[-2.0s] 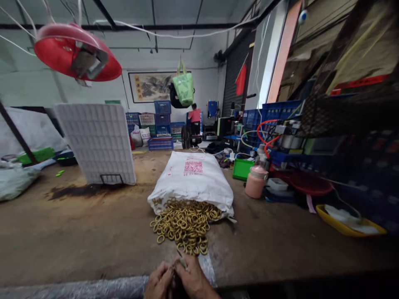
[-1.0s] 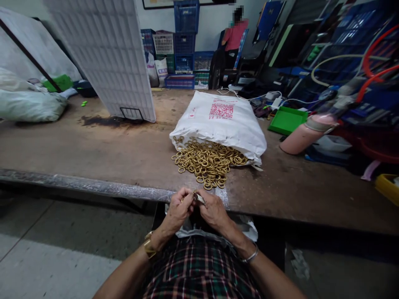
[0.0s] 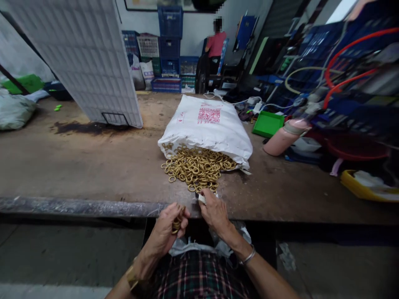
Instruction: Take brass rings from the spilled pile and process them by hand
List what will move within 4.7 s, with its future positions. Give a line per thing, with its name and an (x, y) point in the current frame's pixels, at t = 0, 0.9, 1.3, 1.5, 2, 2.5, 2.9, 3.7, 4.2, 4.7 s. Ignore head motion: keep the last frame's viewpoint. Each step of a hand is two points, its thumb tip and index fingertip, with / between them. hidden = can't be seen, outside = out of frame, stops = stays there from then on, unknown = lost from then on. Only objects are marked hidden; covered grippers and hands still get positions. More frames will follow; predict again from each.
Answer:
small knife with white-wrapped handle: (201, 199) (199, 197) (205, 196) (209, 192) (210, 189) (209, 189) (210, 190) (205, 193) (206, 193) (198, 201)
handful of brass rings: (177, 223) (186, 203) (189, 196) (190, 194) (192, 191) (192, 192) (186, 192) (188, 200) (194, 199) (191, 199)
right hand: (202, 201)/(199, 195) (207, 203)/(198, 196) (204, 197)/(200, 196) (201, 188)/(201, 193) (200, 187)/(202, 193) (200, 185)/(200, 193) (203, 185)/(201, 190) (199, 191)/(200, 199) (198, 191)/(198, 199) (198, 202)/(193, 202)

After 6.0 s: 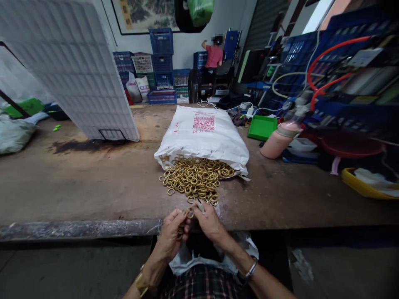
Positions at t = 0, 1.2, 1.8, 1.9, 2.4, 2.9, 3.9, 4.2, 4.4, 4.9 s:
small knife with white-wrapped handle: (200, 206) (198, 211) (202, 207) (202, 207) (200, 208) (202, 208) (194, 215) (195, 215) (199, 209) (189, 204)
handful of brass rings: (184, 223) (189, 213) (188, 215) (189, 214) (189, 217) (188, 216) (182, 218) (182, 227) (198, 249) hidden
left hand: (186, 211)/(185, 218) (189, 212)/(187, 212) (187, 212)/(185, 215) (187, 212)/(185, 216) (189, 213)/(189, 218) (189, 214)/(188, 219) (187, 214)/(187, 221) (189, 225)/(190, 232) (199, 246)/(197, 253) (192, 239)/(191, 237)
right hand: (193, 205)/(192, 212) (192, 210)/(190, 213) (191, 208)/(194, 218) (192, 207)/(193, 216) (192, 208)/(195, 216) (195, 210)/(194, 215) (198, 219)/(192, 218) (201, 219)/(197, 217) (202, 211)/(199, 210) (196, 207)/(192, 202)

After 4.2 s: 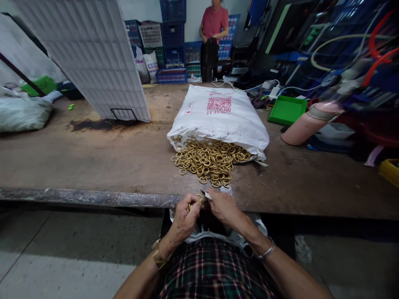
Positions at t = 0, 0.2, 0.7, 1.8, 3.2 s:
small knife with white-wrapped handle: (206, 195) (210, 190) (201, 185) (215, 184) (203, 194)
handful of brass rings: (195, 203) (210, 224) hidden hidden hidden
left hand: (203, 203)/(202, 209) (212, 221)/(209, 227) (202, 215)/(201, 214) (201, 187)/(204, 189) (200, 189)/(198, 195)
right hand: (212, 199)/(208, 197) (214, 192)/(210, 191) (207, 188)/(204, 184) (203, 187)/(207, 191) (208, 198)/(202, 195)

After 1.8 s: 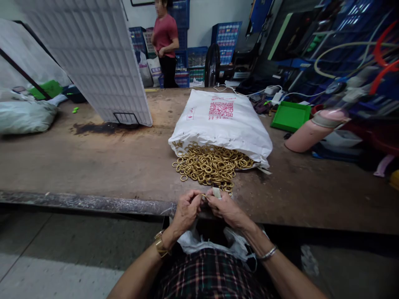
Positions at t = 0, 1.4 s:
small knife with white-wrapped handle: (216, 193) (204, 202)
left hand: (202, 196)/(205, 198) (201, 198)/(199, 204)
right hand: (204, 196)/(208, 200) (209, 206)/(202, 203)

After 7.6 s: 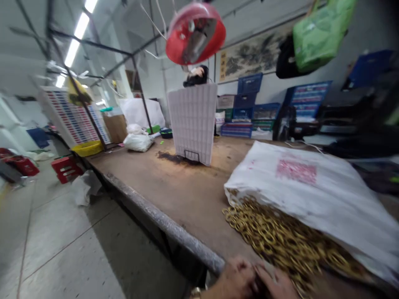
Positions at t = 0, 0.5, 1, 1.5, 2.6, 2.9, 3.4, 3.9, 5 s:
small knife with white-wrapped handle: (269, 272) (268, 283) (252, 283) (253, 284) (277, 273) (290, 274) (277, 273) (277, 272) (269, 271)
handful of brass rings: hidden (245, 269) (245, 277) (247, 277) (241, 283) (242, 279) (244, 273) (246, 268) (254, 271)
left hand: (256, 269)/(254, 278) (248, 269)/(246, 280) (247, 273)/(244, 283) (250, 280)/(244, 291) (249, 264)/(246, 271) (259, 263)/(256, 260) (259, 263)/(255, 271) (255, 270)/(260, 265) (259, 269)/(256, 282)
right hand: (252, 263)/(253, 271) (260, 274)/(257, 283) (261, 294)/(249, 281) (262, 298)/(250, 285) (272, 270)/(268, 270) (272, 262)/(277, 275) (260, 263)/(267, 278) (257, 265)/(262, 275) (257, 264)/(262, 284)

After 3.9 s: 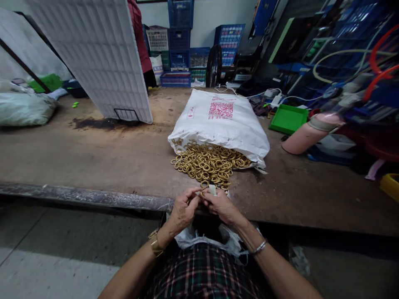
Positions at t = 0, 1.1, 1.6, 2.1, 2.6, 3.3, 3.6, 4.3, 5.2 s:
small knife with white-wrapped handle: (212, 189) (208, 191) (201, 199) (201, 198) (201, 198) (205, 183) (206, 186) (205, 192) (199, 198)
handful of brass rings: (193, 199) (198, 198) (195, 197) (195, 197) (194, 200) (184, 212) (185, 209) (189, 200) (191, 197)
brass ring: hidden hidden hidden hidden hidden (203, 192) (202, 192) (194, 194) (193, 196)
left hand: (199, 197)/(202, 191) (201, 195)/(200, 203) (198, 195)/(196, 200) (197, 196)/(194, 204) (199, 204)/(196, 212) (191, 197)/(193, 199) (192, 193)/(191, 196) (192, 191)/(192, 196) (193, 192)/(193, 200)
right hand: (200, 193)/(203, 196) (200, 191)/(204, 202) (204, 204)/(199, 205) (205, 202)/(199, 202) (204, 202)/(201, 201) (209, 185)/(206, 183) (209, 187)/(206, 185) (196, 191)/(197, 196) (203, 202)/(196, 200)

